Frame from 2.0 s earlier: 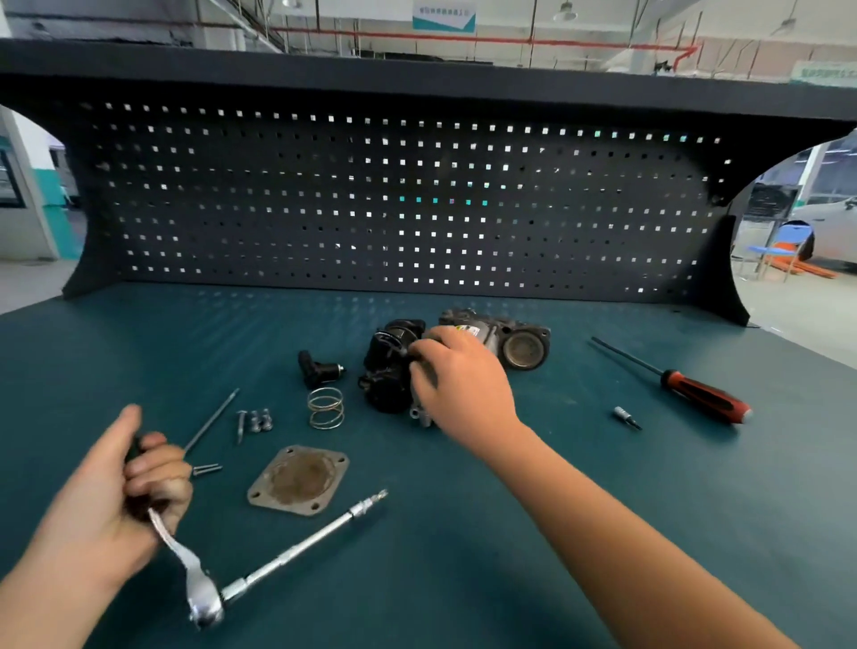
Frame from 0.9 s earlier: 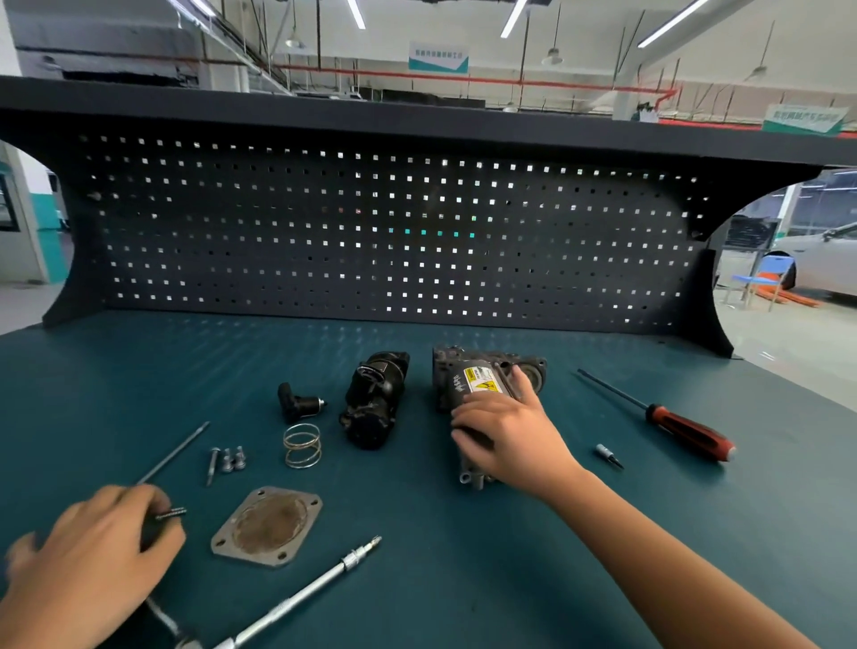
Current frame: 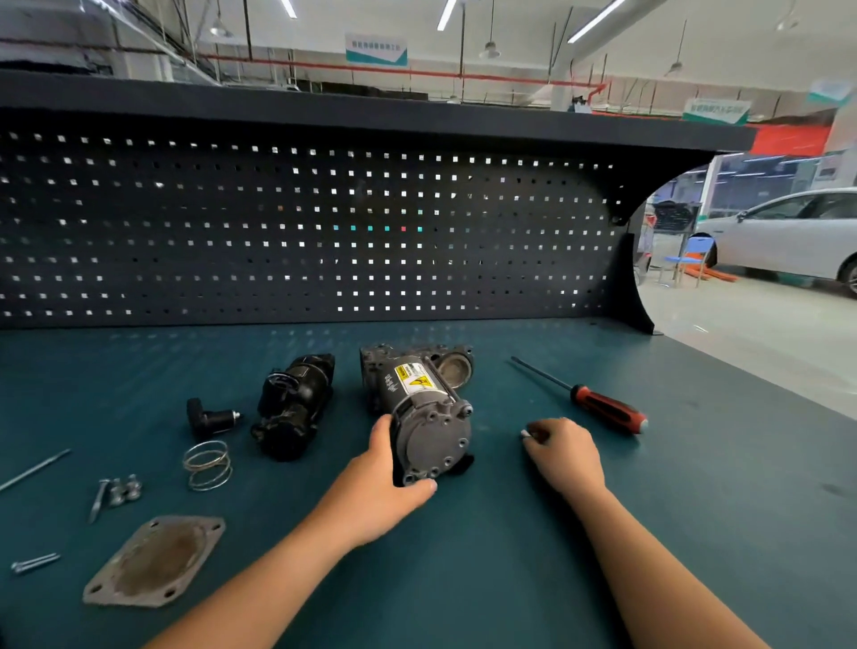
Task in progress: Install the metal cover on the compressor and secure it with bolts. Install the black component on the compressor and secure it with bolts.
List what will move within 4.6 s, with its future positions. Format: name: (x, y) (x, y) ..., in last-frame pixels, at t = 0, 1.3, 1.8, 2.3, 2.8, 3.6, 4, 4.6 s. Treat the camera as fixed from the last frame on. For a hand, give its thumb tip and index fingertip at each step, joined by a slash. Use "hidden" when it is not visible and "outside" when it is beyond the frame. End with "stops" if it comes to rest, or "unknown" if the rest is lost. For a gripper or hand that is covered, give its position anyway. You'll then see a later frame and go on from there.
gray metal compressor body: (419, 404) (414, 406) (399, 412) (405, 356) (420, 333) (463, 325) (473, 326) (498, 332)
small socket bit: (528, 435) (582, 433) stops
left hand: (437, 476)/(393, 402) (416, 470)/(399, 404) (376, 471)/(390, 405) (385, 343)/(368, 321) (402, 259)/(387, 294) (468, 247)/(475, 255) (475, 239)/(459, 266) (497, 248)/(487, 288)
right hand: (527, 431)/(527, 423) (418, 416)/(426, 419) (364, 431)/(375, 376) (391, 284)/(388, 295) (414, 239)/(421, 273) (468, 251)/(478, 268) (491, 258)/(489, 269) (534, 282)/(540, 297)

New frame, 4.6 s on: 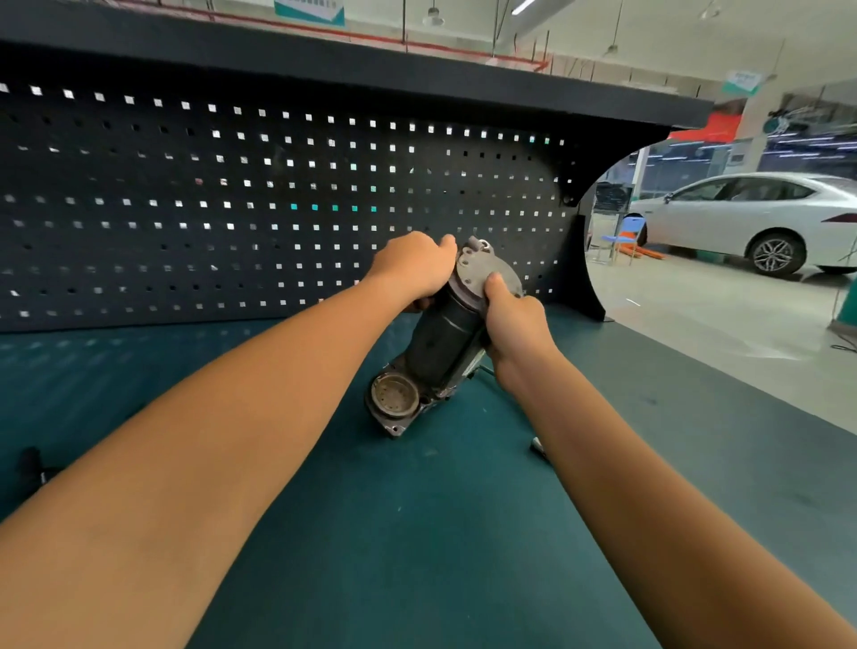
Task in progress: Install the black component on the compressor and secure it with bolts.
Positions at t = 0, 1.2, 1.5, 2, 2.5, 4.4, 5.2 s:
gray metal compressor body: (445, 337) (405, 408) (378, 435) (342, 455) (340, 456) (347, 470) (347, 470)
long thin through-bolt: outside outside outside outside outside (331, 593) (349, 589)
left hand: (441, 235)/(431, 284) (370, 345)/(352, 387) (334, 407)/(320, 435) (207, 422)/(201, 456) outside outside outside
right hand: (486, 277)/(493, 293) (414, 398)/(429, 370) (363, 499)/(384, 452) (370, 499)/(373, 451) (381, 499)/(382, 462) (337, 542)/(321, 581) (356, 514)/(336, 556)

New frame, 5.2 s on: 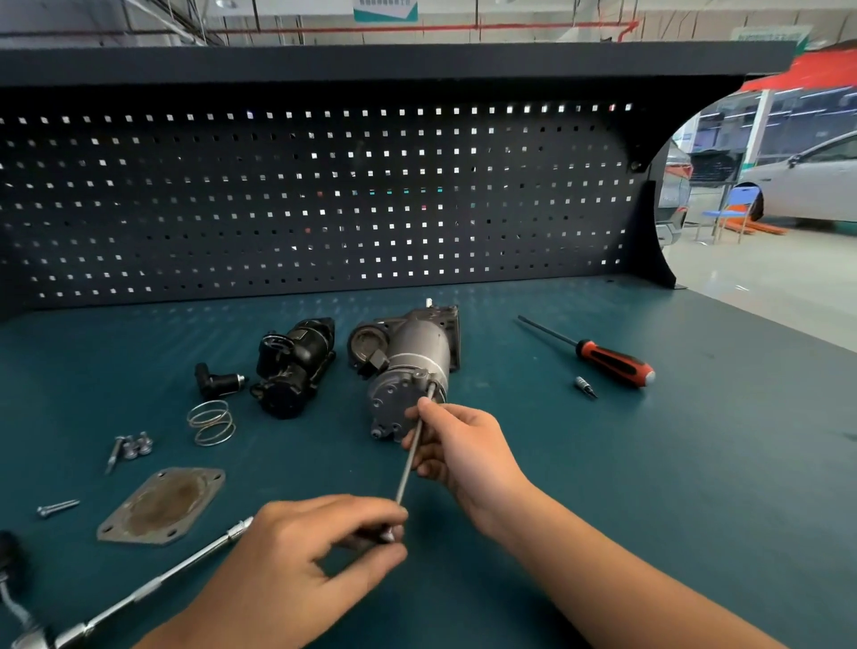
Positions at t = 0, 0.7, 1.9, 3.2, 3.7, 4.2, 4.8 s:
gray metal compressor body: (411, 368) (416, 351) (415, 347) stops
long thin through-bolt: (411, 456) (442, 358) (439, 346) stops
left hand: (409, 549)/(418, 519) (433, 408)/(439, 389) (444, 390)/(439, 369) (448, 384)/(436, 370) (447, 383)/(435, 370) (455, 381)/(429, 375) (460, 381)/(435, 377)
right hand: (415, 399)/(401, 422) (441, 357)/(438, 338) (438, 354)/(425, 348) (437, 346)/(432, 318) (439, 345)/(428, 327) (441, 338)/(433, 320) (474, 339)/(470, 339)

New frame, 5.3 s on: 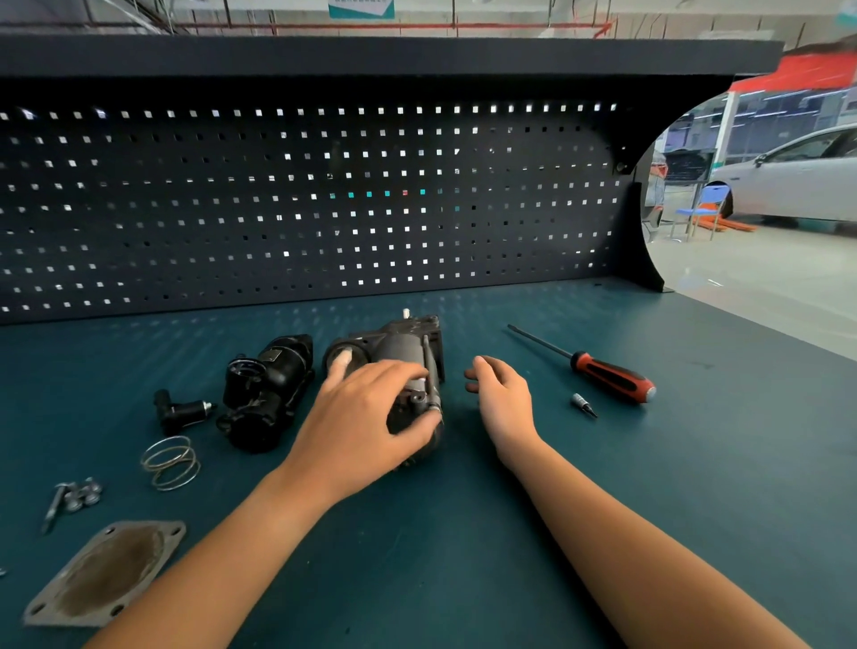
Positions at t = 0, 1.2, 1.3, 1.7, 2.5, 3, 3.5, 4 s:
ratchet wrench with extension bar: hidden hidden (238, 572) (238, 572) (126, 538) (396, 550) (418, 589) (431, 582)
gray metal compressor body: (399, 371) (394, 379) (393, 380) (394, 392) stops
left hand: (435, 408)/(421, 376) (435, 412)/(428, 358) (423, 413)/(420, 350) outside/(95, 569) (122, 559)/(113, 555) (436, 584)/(383, 550) (466, 643)/(440, 532) outside/(408, 627)
right hand: (475, 359)/(467, 358) (415, 437)/(432, 370) (416, 438)/(433, 370) (462, 391)/(457, 353) (459, 388)/(435, 408) (419, 427)/(390, 444) (424, 425)/(395, 446) (426, 419)/(398, 449)

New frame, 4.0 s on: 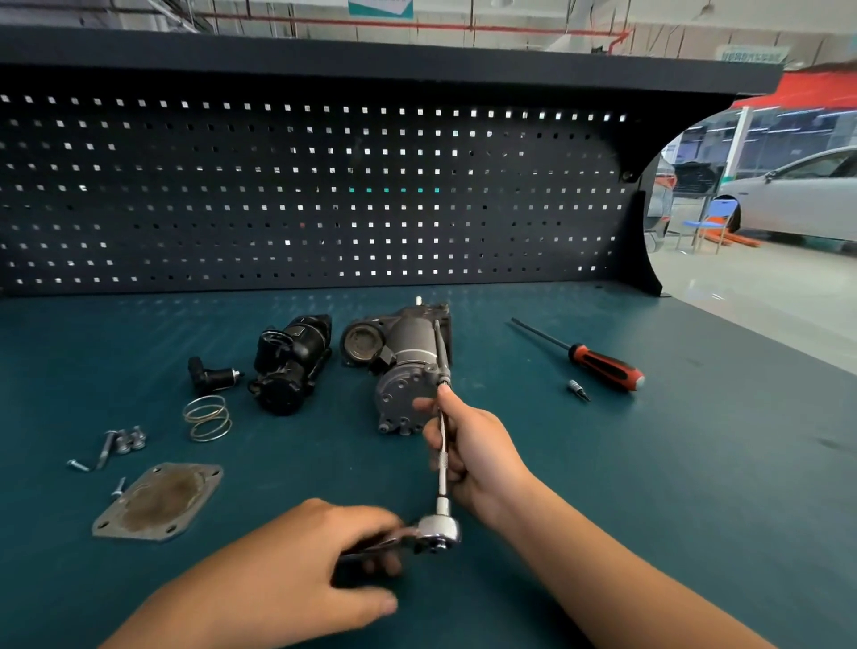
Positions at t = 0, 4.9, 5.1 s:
ratchet wrench with extension bar: (437, 527) (457, 494) (419, 514)
left hand: (407, 583)/(420, 547) (514, 497)/(468, 400) (421, 453)/(458, 473)
right hand: (438, 388)/(412, 411) (421, 387)/(429, 425) (432, 387)/(423, 429)

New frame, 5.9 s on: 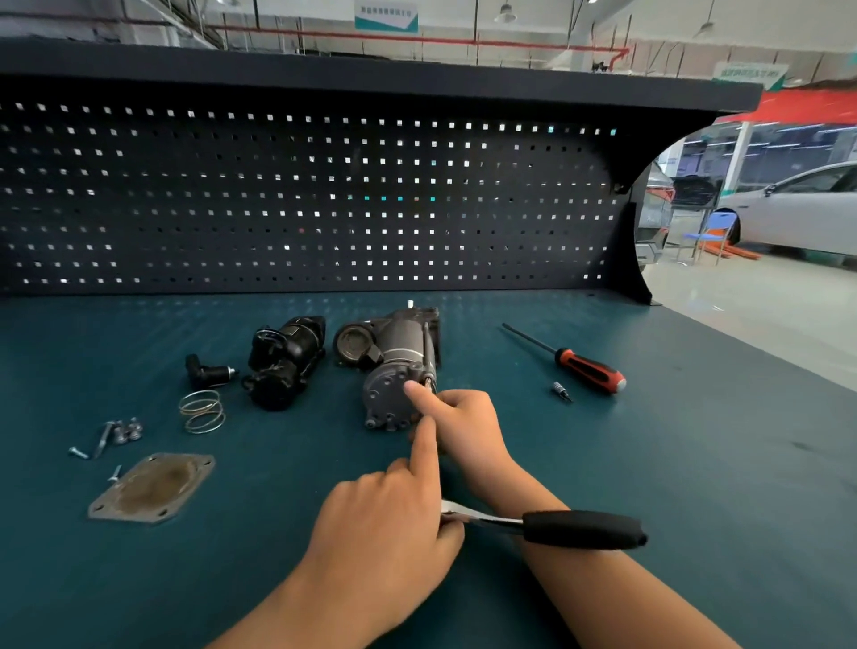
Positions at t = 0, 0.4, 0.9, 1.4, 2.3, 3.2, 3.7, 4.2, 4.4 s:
ratchet wrench with extension bar: (462, 514) (410, 494) (405, 486) (474, 517) (414, 481) (410, 502) (431, 497) (447, 509) (414, 510)
left hand: (464, 498)/(440, 394) (447, 471)/(457, 482) (444, 450)/(419, 388) (476, 481)/(451, 390) (450, 474)/(435, 441) (420, 456)/(447, 486) (453, 487)/(443, 485) (472, 490)/(430, 436) (441, 460)/(460, 478)
right hand: (404, 382)/(434, 435) (412, 380)/(402, 413) (411, 381)/(408, 427) (410, 383)/(427, 425) (415, 383)/(398, 427) (410, 382)/(402, 412) (417, 382)/(393, 421) (408, 384)/(404, 424) (412, 382)/(394, 415)

